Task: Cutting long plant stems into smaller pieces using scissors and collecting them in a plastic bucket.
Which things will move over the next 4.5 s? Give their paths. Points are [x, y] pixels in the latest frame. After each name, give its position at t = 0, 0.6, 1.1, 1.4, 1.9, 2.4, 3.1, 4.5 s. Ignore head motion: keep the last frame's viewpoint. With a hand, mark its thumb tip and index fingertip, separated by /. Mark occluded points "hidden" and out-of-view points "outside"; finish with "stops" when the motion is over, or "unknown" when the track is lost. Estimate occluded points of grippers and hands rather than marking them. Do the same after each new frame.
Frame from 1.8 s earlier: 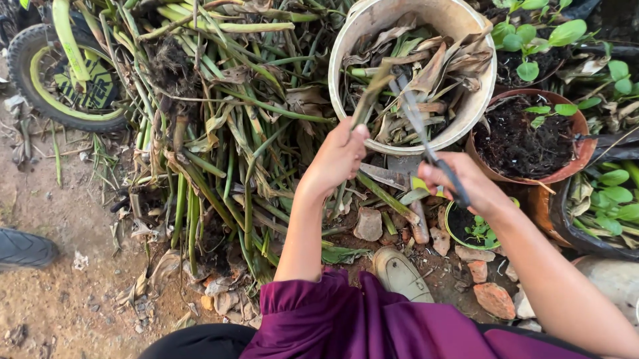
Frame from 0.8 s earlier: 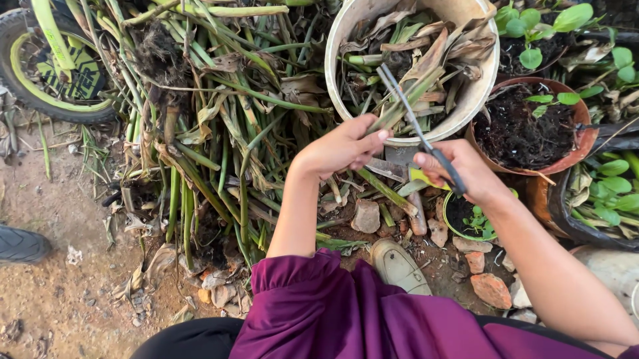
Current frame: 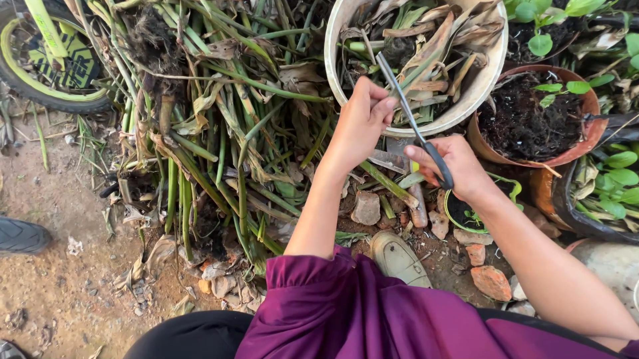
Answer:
black-handled scissors: [419, 135] [478, 115] [467, 119] [469, 121] [470, 115] [447, 125] [422, 112] [413, 127]
thick green stem: [386, 182] [386, 182] [386, 182] [362, 198] [328, 276] [329, 62] [338, 88] [357, 100]
left hand: [392, 97]/[382, 100] [364, 169]/[360, 162] [363, 179]/[367, 157] [358, 167]/[349, 172] [322, 131]/[337, 118] [305, 79]/[300, 65] [326, 102]/[323, 95] [365, 105]/[362, 98]
right hand: [408, 150]/[425, 170] [476, 123]/[461, 148] [468, 137]/[455, 158] [472, 139]/[455, 160] [468, 134]/[453, 156] [431, 156]/[417, 154] [413, 127]/[421, 152] [411, 142]/[409, 165]

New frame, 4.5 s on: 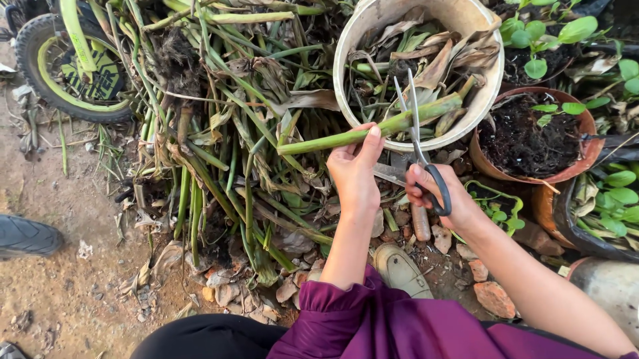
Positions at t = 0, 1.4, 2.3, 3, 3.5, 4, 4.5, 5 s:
black-handled scissors: [418, 153] [438, 152] [493, 137] [540, 116] [564, 161] [481, 153] [447, 163] [454, 152]
thick green stem: [369, 131] [360, 193] [422, 178] [390, 195] [373, 174] [394, 112] [429, 132] [427, 115]
grey-green stem with broad dried leaf: hidden hidden [417, 132] [485, 150] [489, 180] [362, 93] [408, 107] [391, 128]
left hand: [373, 131]/[370, 124] [308, 131]/[332, 129] [403, 179]/[394, 134] [449, 190]/[456, 171] [374, 153]/[420, 150] [379, 140]/[393, 130] [414, 143]/[405, 160] [401, 139]/[391, 128]
right hand: [416, 167]/[414, 188] [432, 166]/[432, 187] [464, 172]/[461, 163] [484, 160]/[486, 151] [518, 191]/[515, 180] [501, 193]/[463, 189] [442, 198]/[438, 188] [442, 165]/[455, 180]

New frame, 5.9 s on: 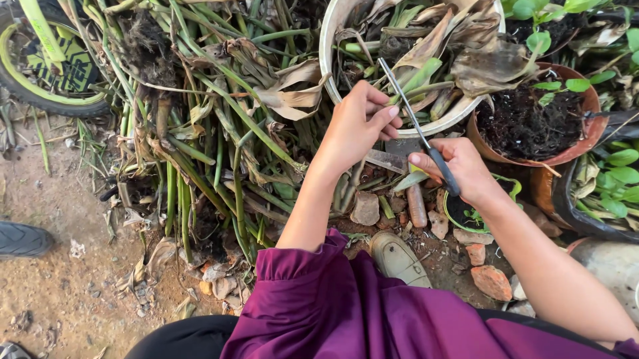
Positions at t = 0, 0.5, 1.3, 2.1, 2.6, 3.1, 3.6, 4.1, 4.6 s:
black-handled scissors: [421, 138] [442, 137] [420, 142] [409, 133] [563, 105] [568, 110] [526, 116] [515, 119] [529, 111]
thick green stem: [414, 82] [307, 79] [308, 122] [350, 115] hidden hidden hidden hidden hidden
grey-green stem with broad dried leaf: [354, 175] [368, 105] [372, 98] [377, 100] hidden hidden hidden hidden hidden
bent tan and green stem: hidden hidden hidden hidden hidden [486, 17] [480, 4] outside outside
left hand: [393, 107]/[387, 106] [335, 71]/[336, 61] [322, 103]/[318, 105] [367, 92]/[361, 99] [508, 105]/[505, 51] [447, 76]/[450, 40] [446, 55]/[448, 40] [473, 20]/outside outside
right hand: [411, 157]/[431, 172] [434, 158]/[430, 168] [409, 161]/[417, 178] [399, 150]/[409, 171] [561, 125]/[523, 155] [563, 129]/[528, 160] [518, 136]/[498, 163] [502, 135]/[484, 158] [513, 129]/[495, 153]

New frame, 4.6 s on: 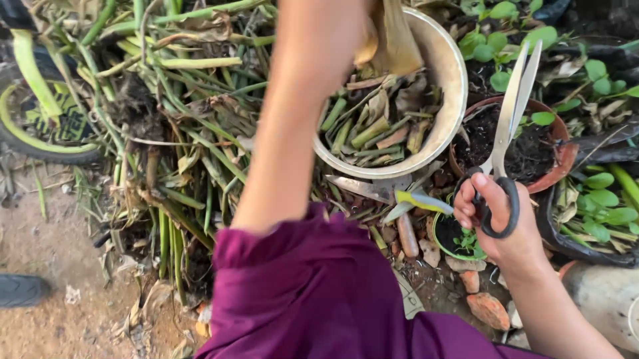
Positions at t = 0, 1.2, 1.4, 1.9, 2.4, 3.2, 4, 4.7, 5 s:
black-handled scissors: [496, 160] [435, 149] [434, 148] [413, 206] [413, 196] [428, 172] [411, 169] [409, 188] [397, 187]
bent tan and green stem: [384, 40] [368, 118] [371, 125] [365, 145] [388, 108] [348, 96] [328, 157] [319, 150] [355, 157]
left hand: [389, 4]/[396, 10] [391, 209]/[391, 195] [404, 224]/[398, 207] [363, 150]/[385, 138] [373, 154]/[368, 154] [348, 128]/[346, 136] [298, 163]/[305, 156] [310, 154]/[316, 149] [350, 160]/[352, 156]
right hand: [483, 177]/[469, 198] [411, 176]/[408, 176] [403, 180]/[403, 178] [400, 246]/[401, 238] [405, 231]/[406, 212] [417, 197]/[435, 213] [404, 190]/[411, 210] [406, 225]/[389, 214] [393, 220]/[385, 212]

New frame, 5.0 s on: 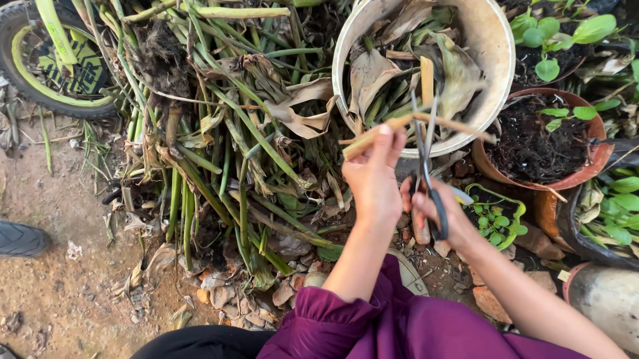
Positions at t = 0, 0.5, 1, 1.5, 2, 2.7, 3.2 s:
black-handled scissors: [423, 165] [427, 156] [469, 154] [492, 151] [489, 157] [486, 159] [484, 155]
bent tan and green stem: [384, 130] [378, 130] [411, 70] [409, 101] stops
slender yellow-green stalks: hidden hidden hidden hidden hidden [326, 178] [353, 150]
left hand: [382, 130]/[383, 127] [381, 128]/[377, 128] [418, 85]/[386, 41] [386, 100]/[386, 65] unknown
right hand: [418, 196]/[405, 191] [417, 179]/[431, 198] [453, 169]/[452, 189] [480, 166]/[474, 186] [477, 169]/[472, 192] [476, 172]/[471, 194] [470, 173]/[466, 193]

